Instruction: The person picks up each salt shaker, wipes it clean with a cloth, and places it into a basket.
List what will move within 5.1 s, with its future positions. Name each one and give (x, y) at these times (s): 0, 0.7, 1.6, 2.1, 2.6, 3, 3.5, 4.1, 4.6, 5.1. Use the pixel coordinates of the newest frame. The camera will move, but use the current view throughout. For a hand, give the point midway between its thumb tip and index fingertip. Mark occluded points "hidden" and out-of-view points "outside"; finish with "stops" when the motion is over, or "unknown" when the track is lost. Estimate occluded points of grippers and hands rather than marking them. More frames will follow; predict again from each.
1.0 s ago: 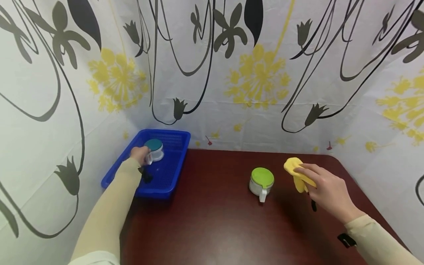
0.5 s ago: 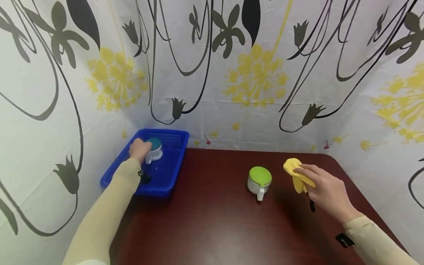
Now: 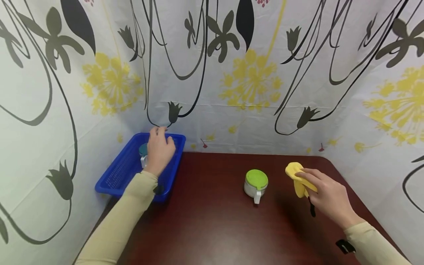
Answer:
white salt shaker with green lid: (256, 184) (256, 184) (256, 184) (256, 184) (258, 188) (257, 192) (255, 193) (252, 188) (247, 183) (240, 178)
yellow cleaning cloth: (299, 178) (309, 184) (304, 192) (304, 193) (301, 194) (300, 196) (298, 195) (285, 192) (266, 189) (257, 189)
left hand: (172, 133) (231, 169) (261, 198) (262, 196) (262, 198) (259, 199) (257, 198) (254, 192) (251, 188) (246, 185)
right hand: (305, 182) (315, 188) (310, 195) (309, 195) (307, 196) (305, 198) (303, 197) (291, 193) (271, 193) (259, 196)

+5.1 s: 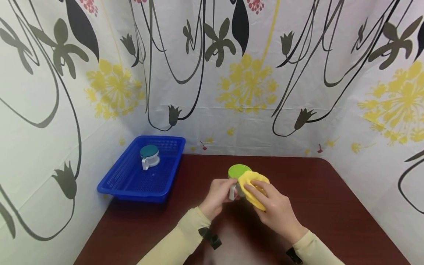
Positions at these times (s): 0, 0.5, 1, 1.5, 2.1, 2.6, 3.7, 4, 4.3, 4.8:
yellow cleaning cloth: (253, 188) (249, 194) (250, 192) (250, 185) (250, 185) (248, 191) (247, 187) (248, 187) (248, 199) (250, 199)
left hand: (243, 184) (237, 179) (237, 181) (239, 186) (236, 182) (232, 181) (231, 189) stops
right hand: (255, 195) (249, 202) (253, 198) (253, 188) (251, 191) (250, 195) (250, 188) stops

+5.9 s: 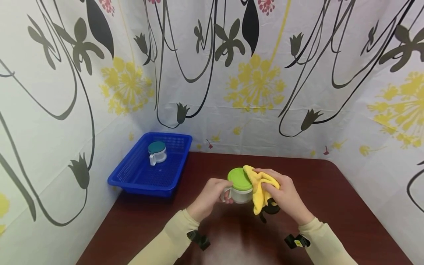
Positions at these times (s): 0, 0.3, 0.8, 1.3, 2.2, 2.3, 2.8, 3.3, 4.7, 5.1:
white salt shaker with green lid: (240, 185) (242, 184) (240, 181) (242, 182) (245, 193) (246, 195) (248, 197) (250, 199) (246, 197) (248, 200)
yellow cleaning cloth: (260, 187) (261, 195) (257, 197) (260, 195) (264, 183) (264, 183) (265, 183) (265, 188) (260, 185) (263, 190)
left hand: (235, 190) (233, 188) (231, 184) (234, 186) (236, 194) (236, 195) (237, 197) (241, 199) (236, 196) (240, 200)

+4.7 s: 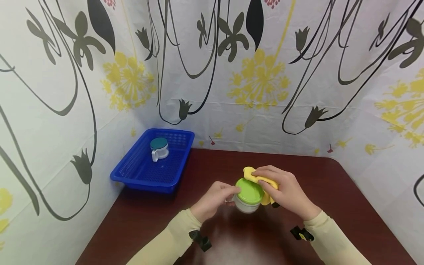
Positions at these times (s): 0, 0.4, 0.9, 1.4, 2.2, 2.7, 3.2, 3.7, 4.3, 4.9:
white salt shaker with green lid: (248, 195) (250, 199) (251, 201) (252, 199) (255, 210) (255, 213) (251, 200) (241, 182) (232, 177) (230, 177)
yellow cleaning cloth: (263, 183) (266, 188) (268, 195) (270, 200) (272, 194) (271, 199) (271, 199) (260, 189) (246, 179) (242, 180)
left hand: (239, 194) (242, 199) (241, 199) (245, 196) (245, 204) (248, 208) (241, 196) (232, 182) stops
right hand: (259, 179) (259, 179) (258, 181) (260, 182) (261, 185) (257, 190) (254, 185) (260, 170) (243, 180) (241, 181)

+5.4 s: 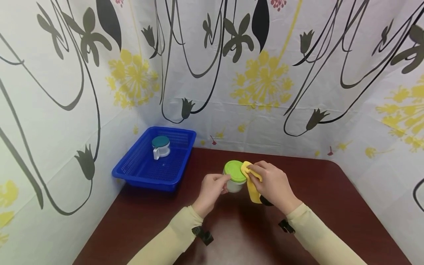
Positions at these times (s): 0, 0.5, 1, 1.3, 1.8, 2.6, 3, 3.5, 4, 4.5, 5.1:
white salt shaker with green lid: (235, 176) (235, 177) (234, 178) (236, 177) (239, 177) (237, 175) (233, 176) (233, 181) (236, 179) (237, 180) (235, 185)
yellow cleaning cloth: (250, 180) (248, 177) (244, 180) (245, 178) (254, 177) (251, 177) (240, 171) (233, 172) (247, 178) (246, 177) (235, 175)
left hand: (232, 182) (234, 184) (237, 185) (238, 184) (238, 184) (236, 184) (233, 185) (232, 187) stops
right hand: (252, 173) (247, 177) (243, 180) (244, 178) (253, 169) (250, 168) (242, 171) (236, 175) (245, 167) (245, 168) (235, 176)

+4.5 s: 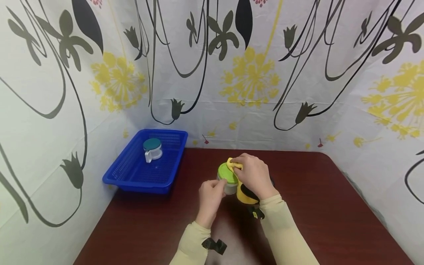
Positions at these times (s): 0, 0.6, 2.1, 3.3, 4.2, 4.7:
white salt shaker with green lid: (228, 178) (226, 183) (224, 175) (196, 143) (168, 140) (165, 147)
yellow cleaning cloth: (237, 174) (226, 173) (237, 181) (258, 178) (280, 179) (283, 183)
left hand: (228, 187) (225, 188) (223, 183) (193, 150) (163, 138) (161, 143)
right hand: (236, 166) (225, 174) (238, 161) (259, 158) (280, 159) (284, 164)

